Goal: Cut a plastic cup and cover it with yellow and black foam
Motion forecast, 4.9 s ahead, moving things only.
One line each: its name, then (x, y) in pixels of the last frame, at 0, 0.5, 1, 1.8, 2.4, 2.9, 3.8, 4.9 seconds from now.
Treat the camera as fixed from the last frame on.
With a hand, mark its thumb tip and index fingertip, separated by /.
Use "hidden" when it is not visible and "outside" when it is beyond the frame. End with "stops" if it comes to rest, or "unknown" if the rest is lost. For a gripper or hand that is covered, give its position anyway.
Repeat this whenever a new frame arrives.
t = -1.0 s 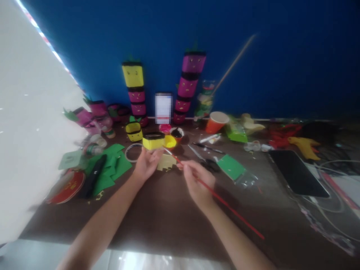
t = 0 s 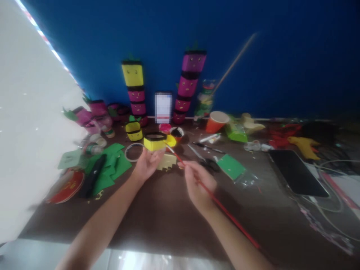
long red paintbrush: (213, 197) (216, 199) (214, 198) (218, 199) (215, 203) (211, 200) (213, 206) (207, 200)

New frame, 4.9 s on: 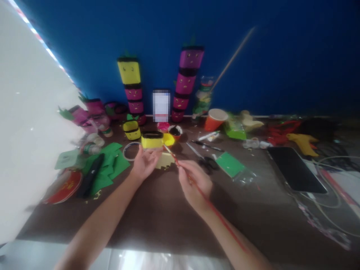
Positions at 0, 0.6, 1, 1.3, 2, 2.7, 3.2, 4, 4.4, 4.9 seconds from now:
long red paintbrush: (205, 198) (210, 204) (211, 202) (206, 197) (210, 203) (220, 197) (218, 192) (220, 191) (221, 190) (211, 174)
right hand: (182, 168)/(177, 164) (181, 170)/(176, 169) (184, 170)/(179, 169) (184, 168)/(179, 165) (181, 171)/(176, 169) (197, 163)/(191, 158) (199, 159)/(192, 157) (200, 159)/(193, 157) (200, 158)/(193, 156) (184, 153)/(181, 151)

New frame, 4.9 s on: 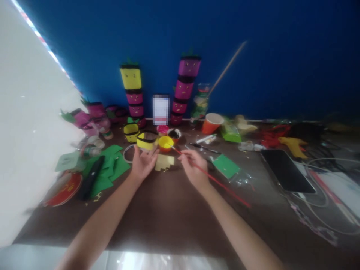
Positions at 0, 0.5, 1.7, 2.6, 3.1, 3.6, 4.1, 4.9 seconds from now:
long red paintbrush: (209, 175) (197, 160) (210, 187) (209, 194) (213, 197) (212, 196) (216, 198) (222, 180)
left hand: (135, 145)/(151, 141) (134, 145)/(152, 141) (139, 144)/(152, 142) (143, 145)/(151, 144) (141, 145)/(151, 142) (142, 145)/(152, 143) (140, 145)/(153, 142) (136, 145)/(152, 142)
right hand: (183, 155)/(181, 153) (177, 148)/(174, 148) (183, 163)/(179, 160) (181, 166)/(177, 164) (184, 167)/(180, 165) (182, 167)/(177, 166) (182, 169)/(178, 168) (189, 155)/(186, 153)

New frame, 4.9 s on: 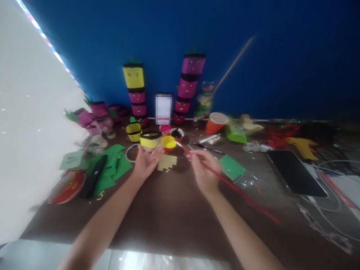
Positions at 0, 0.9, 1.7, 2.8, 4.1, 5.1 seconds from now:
long red paintbrush: (227, 181) (207, 159) (213, 194) (214, 195) (212, 196) (217, 198)
right hand: (192, 155)/(189, 153) (184, 147)/(182, 149) (184, 164)/(180, 160) (182, 167)/(178, 165) stops

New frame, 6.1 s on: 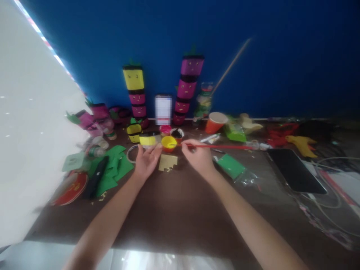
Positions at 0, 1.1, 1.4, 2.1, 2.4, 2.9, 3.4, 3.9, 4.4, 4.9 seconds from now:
long red paintbrush: (211, 146) (199, 149) (228, 176) (218, 190) (216, 190) (220, 193) (217, 191) (218, 193) (215, 194) (214, 191)
right hand: (185, 145)/(181, 146) (180, 144)/(177, 147) (191, 154)/(188, 151) (185, 164)/(186, 163) (185, 164)/(185, 164) (185, 166)/(185, 167) (186, 164)/(185, 164) (185, 166)/(184, 167) (184, 167)/(184, 170) (186, 165)/(185, 165)

